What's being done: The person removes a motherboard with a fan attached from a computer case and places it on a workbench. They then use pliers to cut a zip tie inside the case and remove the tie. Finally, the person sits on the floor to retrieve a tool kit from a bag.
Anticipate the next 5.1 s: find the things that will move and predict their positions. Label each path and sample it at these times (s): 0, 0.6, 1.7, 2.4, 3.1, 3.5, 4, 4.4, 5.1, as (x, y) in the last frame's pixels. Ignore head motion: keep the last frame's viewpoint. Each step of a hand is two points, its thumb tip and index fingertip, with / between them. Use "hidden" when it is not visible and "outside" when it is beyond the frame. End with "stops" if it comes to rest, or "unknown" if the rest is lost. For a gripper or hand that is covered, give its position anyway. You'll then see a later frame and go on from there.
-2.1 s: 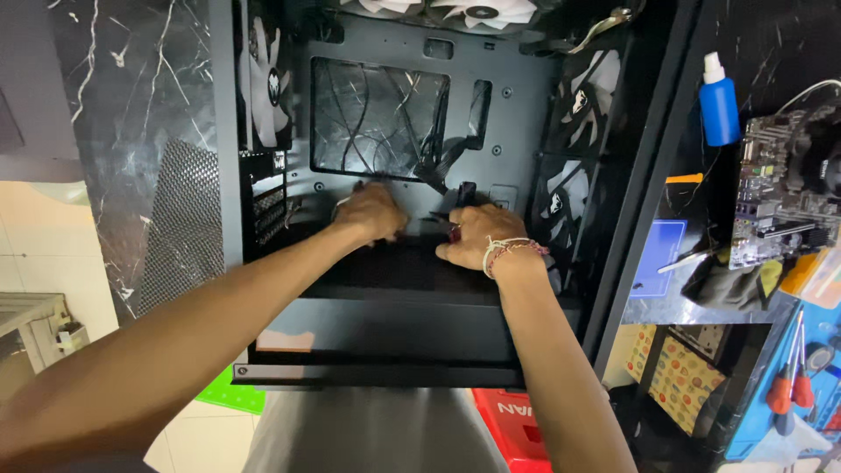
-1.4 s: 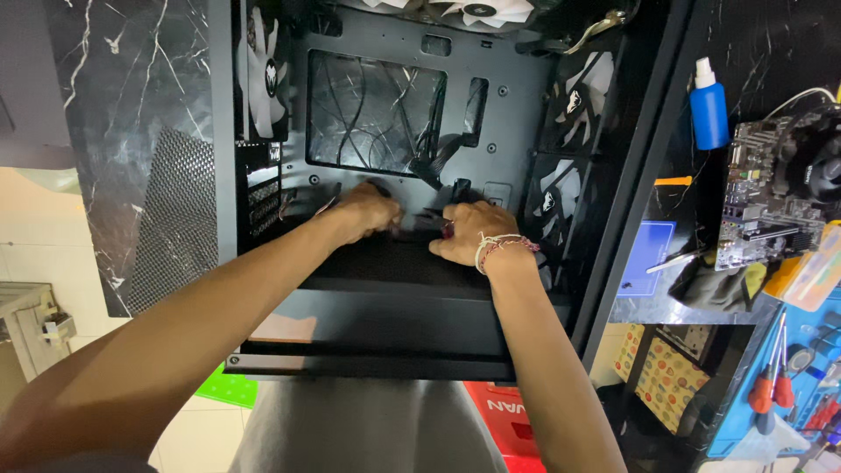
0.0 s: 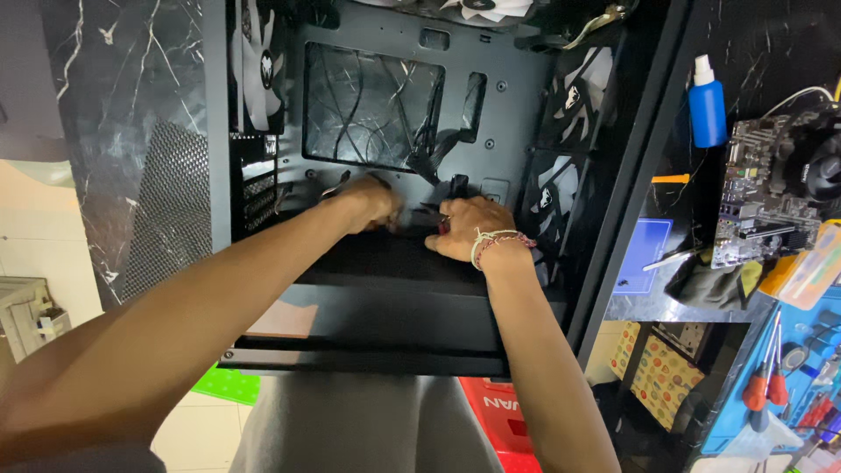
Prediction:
dark cleaning cloth: (373, 181) (339, 201) (340, 198) (347, 201) (367, 156) (353, 189) (351, 194) (362, 184) (367, 186)
left hand: (398, 210)/(385, 216) (385, 194)/(382, 205) (398, 204)/(389, 213) (411, 203)/(413, 209) (374, 207)/(381, 207) (397, 221)/(393, 228) (397, 221)/(390, 225) (393, 216)/(393, 218) (398, 207)/(400, 214)

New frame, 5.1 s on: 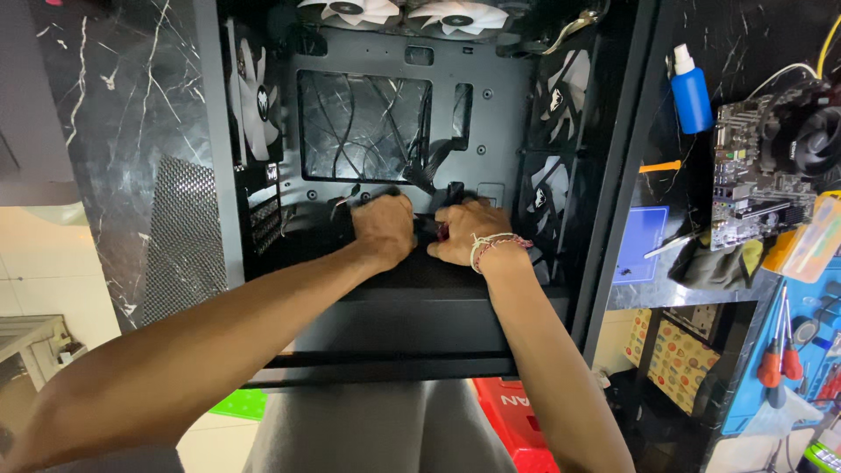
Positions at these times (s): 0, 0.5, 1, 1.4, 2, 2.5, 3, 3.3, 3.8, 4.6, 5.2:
red-handled pliers: (439, 229) (443, 214) (497, 235) (600, 338) (732, 445) (711, 453) (688, 416) (707, 427) (677, 388) (656, 387) (397, 160)
dark cleaning cloth: (368, 200) (386, 176) hidden hidden hidden hidden hidden hidden hidden hidden hidden
left hand: (399, 217)/(402, 224) (420, 218)/(404, 218) (487, 203)/(496, 212) (624, 328)/(631, 331) (737, 442)/(738, 429) (741, 449)/(724, 423) (705, 434)/(712, 434) (721, 463)/(739, 414) (699, 406)/(689, 372) (685, 420)/(689, 387) (421, 177)/(408, 181)
right hand: (432, 248)/(440, 239) (440, 229)/(437, 213) (511, 260)/(462, 217) (568, 358)/(556, 359) (707, 458)/(694, 463) (692, 463)/(666, 450) (681, 405)/(649, 409) (723, 415)/(654, 414) (725, 422)/(656, 357) (673, 442)/(659, 391) (447, 242)/(438, 242)

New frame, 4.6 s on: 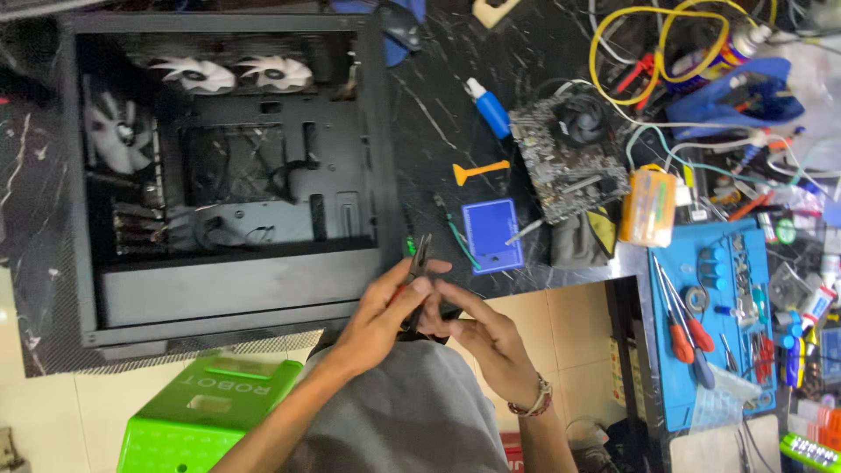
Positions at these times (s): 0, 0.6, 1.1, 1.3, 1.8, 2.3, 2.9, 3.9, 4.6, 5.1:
red-handled pliers: (418, 272) (228, 152) (255, 161) (260, 168) (245, 153) (245, 149) (246, 177) (242, 171) (237, 164) (238, 166)
dark cleaning cloth: hidden hidden (281, 244) (286, 244) (267, 226) (299, 239) hidden (275, 242) (286, 244) (303, 244)
left hand: (424, 280)/(448, 269) (240, 157)/(246, 171) (252, 169)/(248, 171) (252, 183)/(251, 180) (232, 165)/(235, 167) (239, 156)/(237, 162) (238, 180)/(238, 189) (238, 175)/(236, 185) stops
right hand: (451, 324)/(438, 286) (281, 214)/(282, 221) (289, 250)/(301, 243) (287, 247)/(300, 240) (266, 213)/(282, 227) (294, 255)/(312, 235) (286, 252)/(303, 246) (278, 226)/(294, 230) (284, 235)/(297, 238) (303, 243)/(313, 246)

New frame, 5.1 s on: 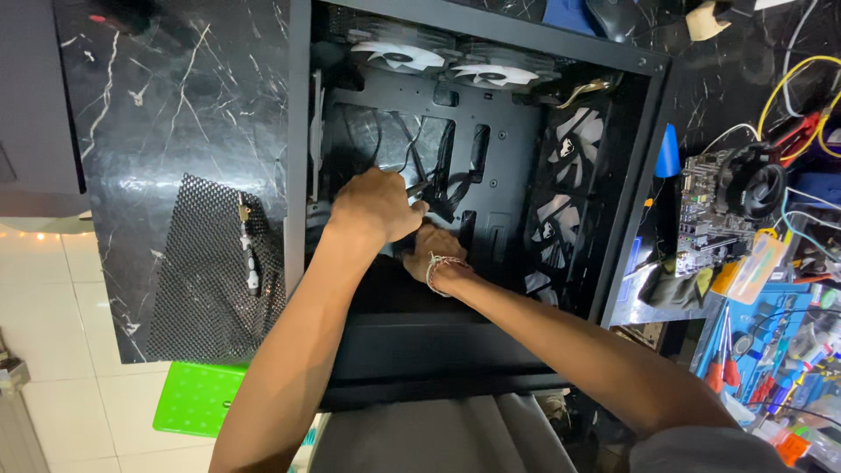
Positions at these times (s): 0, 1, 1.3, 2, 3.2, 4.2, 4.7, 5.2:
dark cleaning cloth: (407, 242) (410, 236) (405, 243) (392, 238) (422, 233) (398, 249) (409, 244) (420, 240)
left hand: (419, 204)/(392, 203) (420, 202)/(392, 199) (429, 207)/(397, 203) (426, 211)/(394, 208) (428, 209)/(399, 195) (424, 203)/(398, 195) (425, 197)/(405, 191) (426, 197)/(404, 193)
right hand: (408, 240)/(420, 246) (412, 252)/(420, 249) (409, 251)/(417, 244) (390, 253)/(411, 245) (433, 257)/(435, 259) (409, 247)/(412, 255) (409, 248)/(407, 245) (413, 251)/(426, 249)

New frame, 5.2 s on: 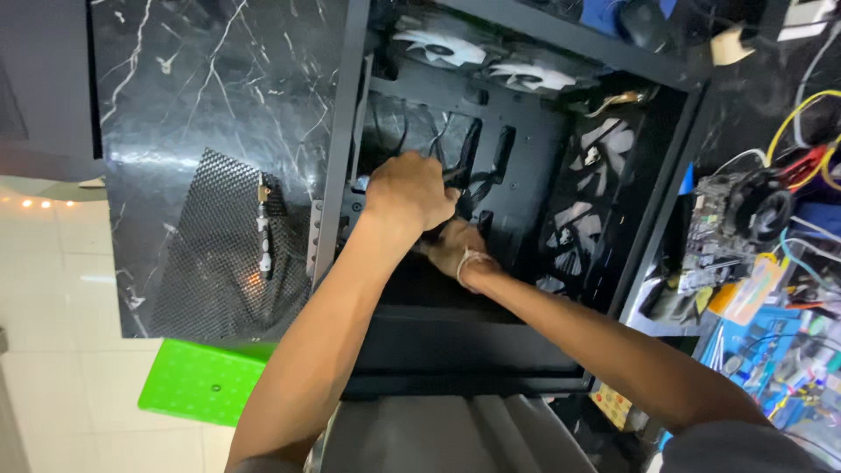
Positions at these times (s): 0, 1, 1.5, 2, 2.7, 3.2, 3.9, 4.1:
red-handled pliers: (449, 176) (447, 187) (456, 178) (505, 240) (498, 236) (526, 236) (676, 388) (621, 378)
dark cleaning cloth: (432, 236) (415, 244) (430, 232) hidden hidden hidden hidden hidden
left hand: (450, 193)/(426, 187) (453, 202)/(424, 190) (467, 196)/(433, 191) (556, 243)/(507, 258) (527, 231)/(511, 244) (526, 264)/(530, 232) (659, 427)/(680, 408) (622, 416)/(619, 385)
right hand: (425, 248)/(438, 246) (417, 244)/(422, 241) (452, 237)/(439, 242) (488, 273)/(484, 272) (487, 261)/(490, 259) (533, 262)/(524, 244) (671, 402)/(665, 383) (622, 381)/(623, 368)

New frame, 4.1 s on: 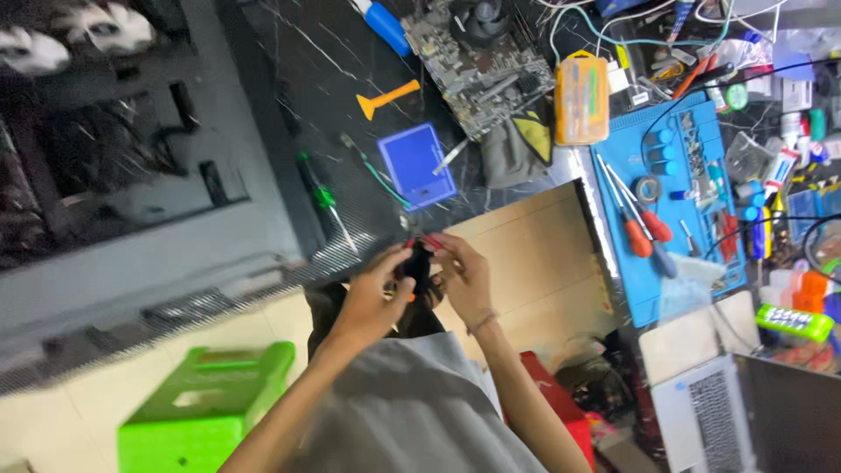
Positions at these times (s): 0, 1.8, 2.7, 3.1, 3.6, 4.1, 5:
red-handled pliers: (419, 242) (382, 237) hidden hidden hidden hidden hidden
black zippered tool case: hidden (391, 289) (363, 247) (366, 291) (392, 315) (406, 321) (382, 301)
left hand: (409, 276)/(408, 248) (434, 403)/(449, 371) (361, 257)/(359, 239) (368, 307)/(364, 298) (379, 307)/(375, 292) (393, 318)/(394, 301) (363, 275)/(363, 268)
right hand: (440, 249)/(431, 234) (422, 398)/(418, 367) (370, 259)/(383, 233) (384, 306)/(384, 301) (415, 311)/(422, 302) (413, 319)/(430, 316) (387, 288)/(381, 277)

